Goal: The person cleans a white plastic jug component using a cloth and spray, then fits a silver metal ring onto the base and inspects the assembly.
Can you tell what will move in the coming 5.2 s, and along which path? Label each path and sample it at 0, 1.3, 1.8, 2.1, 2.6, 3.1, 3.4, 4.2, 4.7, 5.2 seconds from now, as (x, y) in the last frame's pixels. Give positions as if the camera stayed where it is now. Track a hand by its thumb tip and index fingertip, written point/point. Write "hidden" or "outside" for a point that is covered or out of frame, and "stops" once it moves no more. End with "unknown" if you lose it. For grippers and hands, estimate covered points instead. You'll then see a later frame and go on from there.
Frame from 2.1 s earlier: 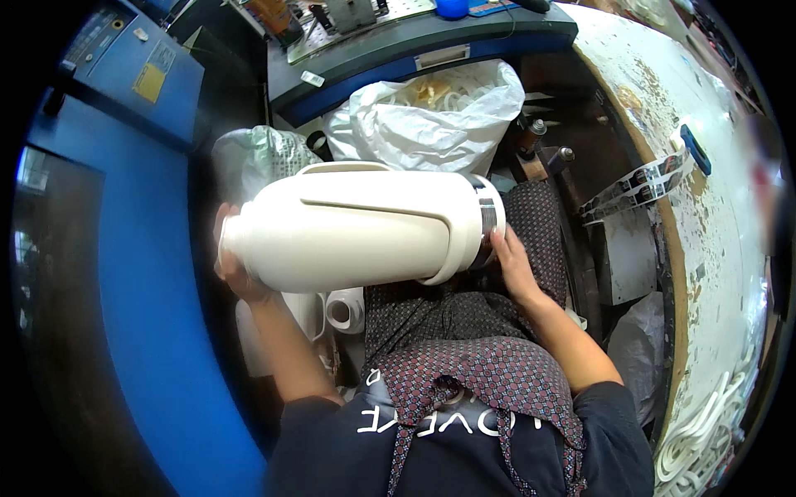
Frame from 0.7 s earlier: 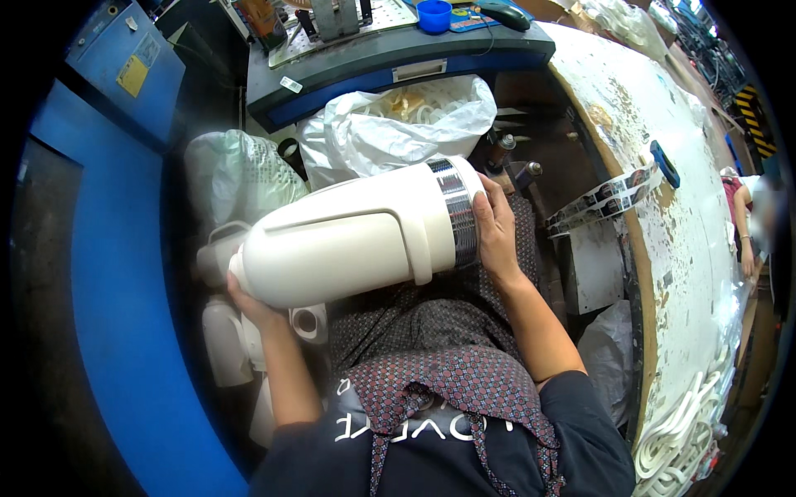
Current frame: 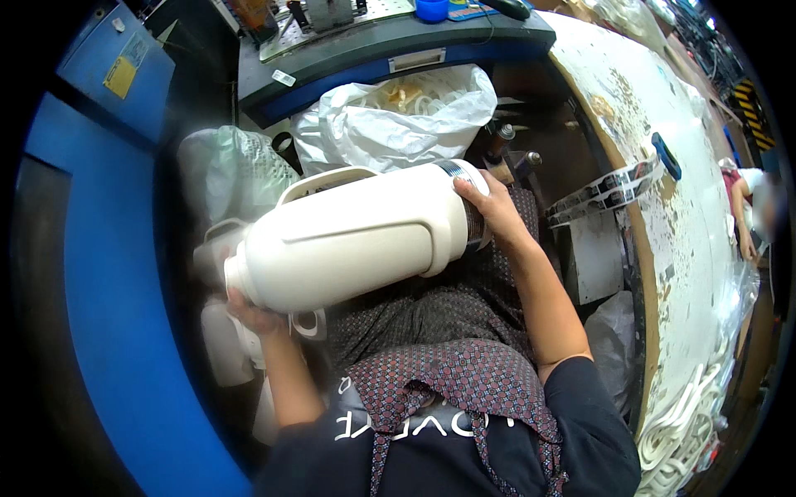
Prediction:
white plastic jug with silver ring: (354, 239) (307, 286) (316, 261) (309, 246) (328, 291) (342, 249) (356, 229) (433, 216) (441, 205) (437, 212)
round cream plastic base cap: (476, 199) (404, 256) (409, 223) (394, 178) (436, 248) (426, 107) stops
left hand: (228, 289)/(236, 250) (254, 266)/(274, 254) (270, 250)/(287, 240) (257, 272)/(273, 257) (259, 271)/(280, 258) (235, 286)/(257, 261) (235, 278)/(244, 242) (452, 226)/(407, 137) (464, 231)/(409, 150) (430, 268)/(380, 171)
right hand: (455, 183)/(458, 176) (418, 353)/(404, 340) (421, 316)/(405, 306) (421, 267)/(395, 214) (455, 290)/(446, 282) (456, 120)/(449, 117) (522, 161)/(491, 167) (479, 150)/(500, 162) (459, 153)/(490, 162) (483, 214)/(495, 199)

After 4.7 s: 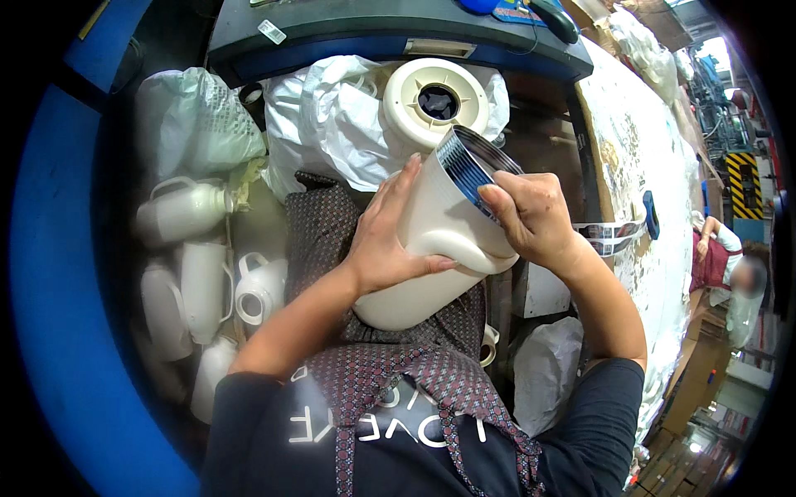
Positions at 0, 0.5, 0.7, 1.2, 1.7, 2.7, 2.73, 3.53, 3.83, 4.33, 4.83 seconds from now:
white plastic jug with silver ring: (438, 236) (433, 255) (467, 289) (435, 211) (478, 163) hidden hidden outside stops
white plastic jug shell without ring: outside outside outside outside outside hidden hidden (144, 86) (143, 84) (144, 76) (145, 85)
left hand: (452, 266)/(414, 155) (410, 302)/(374, 174) (323, 250)/(305, 189) (239, 118)/(288, 98) (327, 28)/(357, 52) outside/(133, 0) (140, 22)/(123, 26) (154, 171)/(132, 174) (157, 171)/(136, 173) (155, 172)/(137, 174) (154, 183)/(138, 185)
right hand: (479, 189)/(507, 206) (485, 267)/(499, 248) (570, 288)/(567, 271) (571, 315)/(553, 268) (557, 228)/(576, 197) outside outside outside outside stops

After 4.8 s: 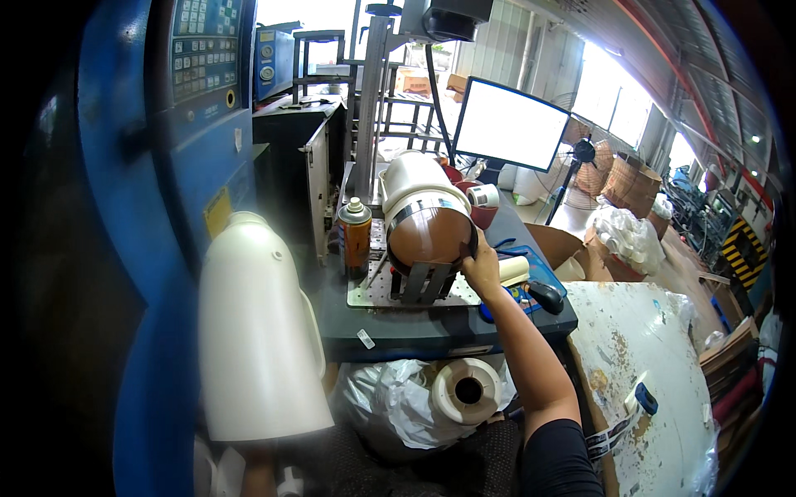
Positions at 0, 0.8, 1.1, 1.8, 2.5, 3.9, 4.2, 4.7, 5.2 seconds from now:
white plastic jug with silver ring: (425, 211) (421, 214) (425, 217) (428, 235) (428, 235) (494, 472) (452, 484) (438, 477) (431, 494)
white plastic jug shell without ring: (261, 332) (245, 341) (254, 360) (283, 398) (230, 450) (229, 435) stops
left hand: (254, 404)/(233, 394) (243, 417)/(223, 406) (250, 434)/(228, 421) (285, 463)/(268, 448) (227, 471)/(202, 458) outside/(426, 422) outside/(437, 487) (492, 454)/(489, 426) (463, 458)/(465, 450)
right hand: (462, 242)/(467, 223) (461, 238)/(461, 228) (463, 244)/(469, 221) (502, 330)/(498, 317) (463, 389)/(457, 385) (535, 415)/(536, 403) (484, 447)/(485, 437) outside outside

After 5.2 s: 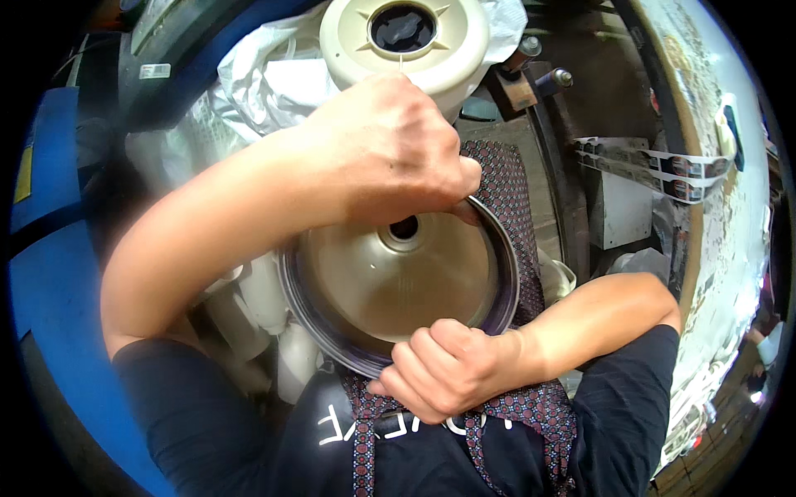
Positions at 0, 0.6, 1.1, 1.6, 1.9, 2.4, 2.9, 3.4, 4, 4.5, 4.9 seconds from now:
white plastic jug with silver ring: (398, 267) (395, 232) (396, 264) (382, 246) (375, 244) (341, 195) (349, 186) (354, 194) (385, 256) (383, 213) (387, 178)
left hand: (428, 187)/(419, 170) (460, 172)/(421, 130) (398, 182)/(393, 174) (383, 160)/(355, 144) (329, 307)/(257, 282) (381, 309)/(313, 285) (280, 285)/(272, 240) (230, 187)/(264, 190) (339, 194)/(338, 210) (294, 137)/(306, 171) (275, 104)/(322, 120)
right hand: (375, 367)/(435, 373) (350, 320)/(367, 334) (389, 359)/(403, 375) (380, 359)/(407, 360) (374, 165)/(402, 132) (290, 49)/(350, 79) (355, 6)/(373, 80) (412, 17)/(420, 105) (455, 107)/(458, 136) (424, 123)/(459, 163) (268, 234)/(288, 217)

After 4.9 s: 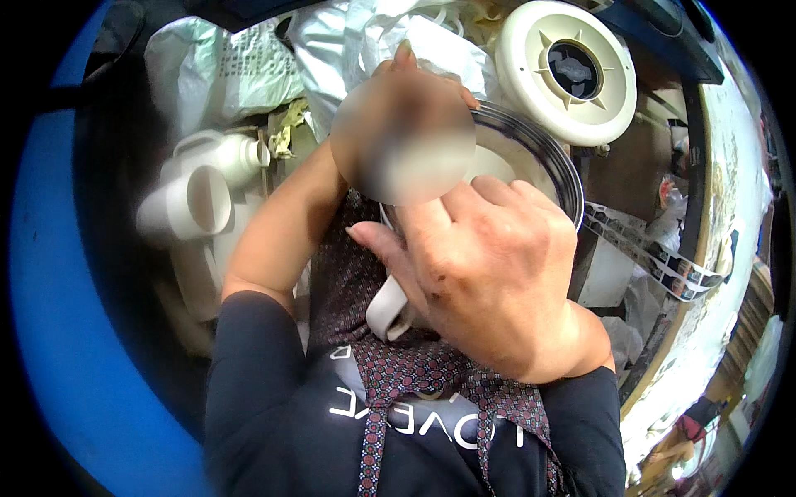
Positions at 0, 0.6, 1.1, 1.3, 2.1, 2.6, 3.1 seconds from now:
white plastic jug with silver ring: (485, 205) (441, 201) (431, 229) (425, 228) (432, 230) (438, 241) (446, 244)
left hand: (412, 72)/(457, 119) (500, 139)/(480, 120) (475, 135)/(445, 113) (455, 124)/(425, 109) (214, 168)/(257, 114) (299, 146)/(336, 89) (337, 143)/(420, 120)
right hand: (369, 231)/(421, 225) (350, 207)/(371, 233) (366, 267)/(414, 290) (378, 286)/(434, 304) (660, 279)/(660, 197) (522, 265)/(607, 145) (572, 210)/(554, 241)

